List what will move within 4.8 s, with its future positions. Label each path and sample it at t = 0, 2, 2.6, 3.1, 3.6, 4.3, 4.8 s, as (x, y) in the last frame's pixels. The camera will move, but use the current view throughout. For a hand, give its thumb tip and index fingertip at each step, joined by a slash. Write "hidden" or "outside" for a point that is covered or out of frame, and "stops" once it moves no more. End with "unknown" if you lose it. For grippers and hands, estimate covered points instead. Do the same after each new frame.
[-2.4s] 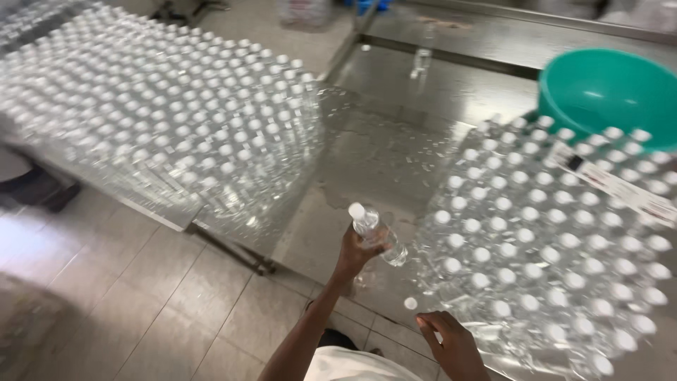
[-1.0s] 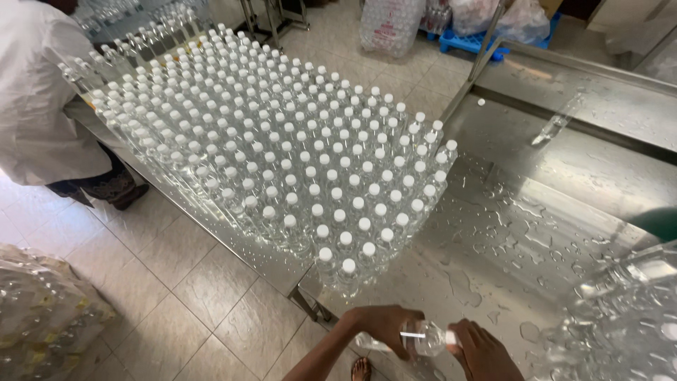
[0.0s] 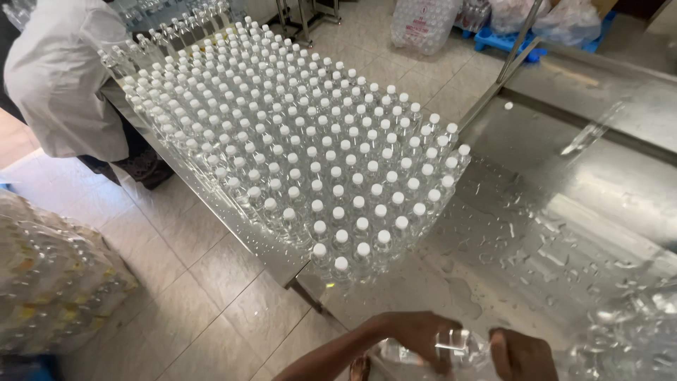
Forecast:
clear plastic bottle with white cap: (439, 347) (462, 157) stops
clear plastic bottle with white cap: hidden hidden hidden outside outside (499, 369) (458, 353)
right hand: (496, 336)/(501, 366) (456, 136)/(462, 137) (533, 297)/(501, 279) outside outside outside outside

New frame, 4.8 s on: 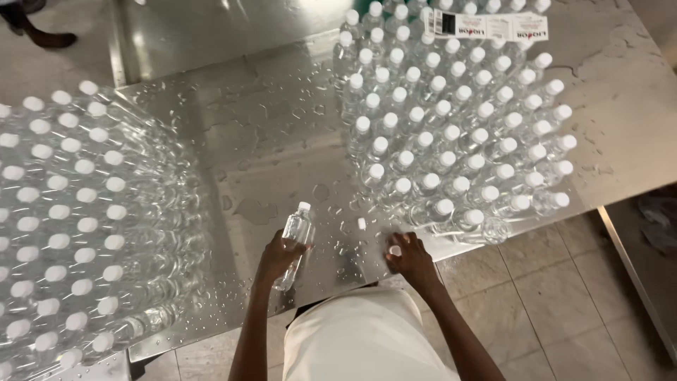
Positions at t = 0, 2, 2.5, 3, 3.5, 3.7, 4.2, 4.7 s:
clear plastic bottle with white cap: (292, 246) (313, 227) (314, 249) (276, 259) (285, 276) (286, 271) (293, 259) (228, 287)
left hand: (304, 247)/(288, 230) (334, 243)/(320, 220) (328, 266)/(327, 226) (279, 291)/(288, 244) (279, 314)/(290, 292) (281, 307)/(310, 274) (287, 291)/(286, 264) (249, 287)/(214, 277)
right hand: (387, 255)/(392, 239) (440, 204)/(407, 184) (336, 228)/(325, 206) (279, 230)/(314, 236) (304, 239)/(334, 251) (302, 247)/(314, 234) (311, 220)/(328, 227) (200, 286)/(210, 270)

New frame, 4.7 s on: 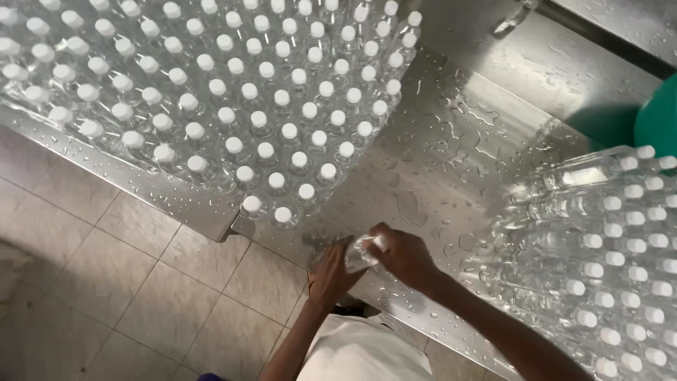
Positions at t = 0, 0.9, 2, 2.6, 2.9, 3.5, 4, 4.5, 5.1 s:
clear plastic bottle with white cap: (360, 255) (315, 228) stops
clear plastic bottle with white cap: hidden hidden (481, 297) (438, 281) (448, 295) (409, 285) (415, 277) (415, 296) (386, 257)
left hand: (368, 267)/(354, 237) (323, 268)/(308, 263) (472, 310)/(474, 266) (436, 286)/(461, 272) (444, 314)/(460, 284) (431, 294)/(447, 280) (413, 284)/(442, 273) (412, 320)/(425, 297) (394, 258)/(411, 247)
right hand: (364, 243)/(371, 234) (428, 270)/(417, 264) (489, 322)/(504, 295) (497, 296)/(502, 330) (474, 317)/(491, 306) (461, 291)/(455, 299) (461, 281)/(460, 308) (444, 301)/(450, 295) (431, 254)/(427, 270)

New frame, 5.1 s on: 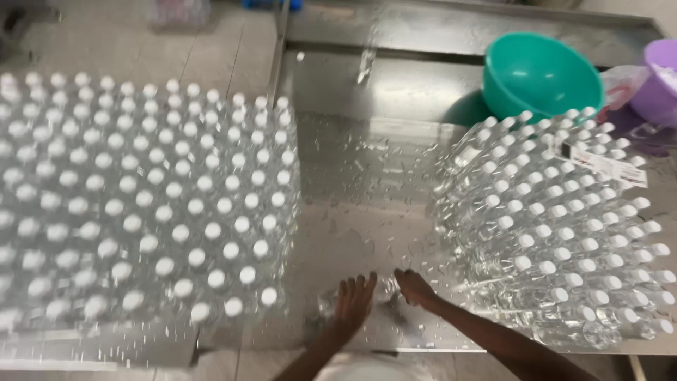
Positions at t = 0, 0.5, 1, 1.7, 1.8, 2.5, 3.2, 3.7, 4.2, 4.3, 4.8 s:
clear plastic bottle with white cap: (360, 293) (345, 283) (344, 288) (352, 329) (356, 335) (357, 299) (353, 285) (289, 279) (292, 271) stops
left hand: (366, 290)/(373, 272) (352, 284)/(352, 263) (362, 294)/(353, 270) (352, 349)/(381, 330) (355, 355)/(387, 341) (371, 301)/(367, 271) (369, 302)/(352, 271) (330, 315)/(320, 304) (319, 321)/(318, 314) (336, 323)/(334, 312) (452, 297)/(429, 257)
right hand: (397, 270)/(401, 287) (370, 258)/(379, 276) (363, 239)/(359, 251) (377, 321)/(378, 290) (379, 319)/(384, 296) (393, 262)/(408, 281) (356, 283)/(354, 267) (279, 281)/(280, 269) (438, 238)/(443, 227) (486, 231)/(498, 221) (470, 245)/(474, 235)

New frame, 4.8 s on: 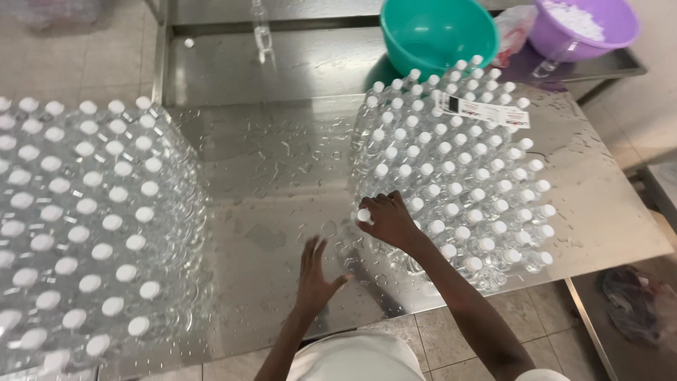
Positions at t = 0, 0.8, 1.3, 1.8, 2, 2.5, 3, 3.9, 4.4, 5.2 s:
clear plastic bottle with white cap: (354, 233) (292, 264) (294, 260) (287, 243) (285, 245) (287, 290) (300, 287) (303, 316) (307, 291) (294, 288)
left hand: (348, 276)/(324, 240) (306, 265)/(289, 252) (305, 260)/(291, 247) (307, 256)/(285, 232) (305, 259)/(280, 230) (302, 318)/(305, 277) (309, 317)/(312, 278) (314, 335)/(334, 304) (308, 310)/(313, 276) (305, 296)/(297, 262)
right hand: (359, 220)/(363, 209) (363, 279)/(358, 271) (352, 280)/(346, 275) (342, 246)/(335, 233) (325, 234)/(316, 218) (305, 286)/(312, 262) (325, 289)/(322, 262) (330, 295)/(339, 287) (338, 266)/(342, 277) (321, 249)/(331, 263)

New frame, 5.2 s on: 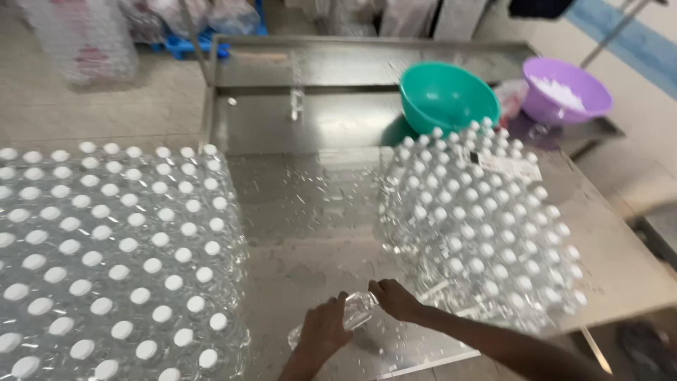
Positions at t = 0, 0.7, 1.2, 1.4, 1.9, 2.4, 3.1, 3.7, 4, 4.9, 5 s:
clear plastic bottle with white cap: (336, 319) (250, 296) (240, 290) stops
clear plastic bottle with white cap: hidden hidden hidden hidden hidden (392, 244) (329, 298) (321, 297) (336, 289) (351, 296) (352, 296)
left hand: (353, 325)/(344, 291) (300, 347)/(274, 327) (308, 344)/(303, 330) (323, 337)/(319, 325) (345, 318)/(338, 313) (379, 301)/(360, 275) (348, 293)/(322, 284) (336, 299)/(320, 293) (353, 306)/(337, 282) (356, 318)/(348, 286) (357, 321)/(351, 287)
right hand: (369, 278)/(377, 291) (230, 291)/(238, 281) (323, 276)/(312, 288) (362, 291)/(336, 280) (398, 238)/(394, 223) (408, 246)/(397, 226) (391, 269)/(389, 249) (382, 292)/(378, 282) (378, 271)/(372, 260) (382, 286)/(373, 257) (386, 288)/(378, 268)

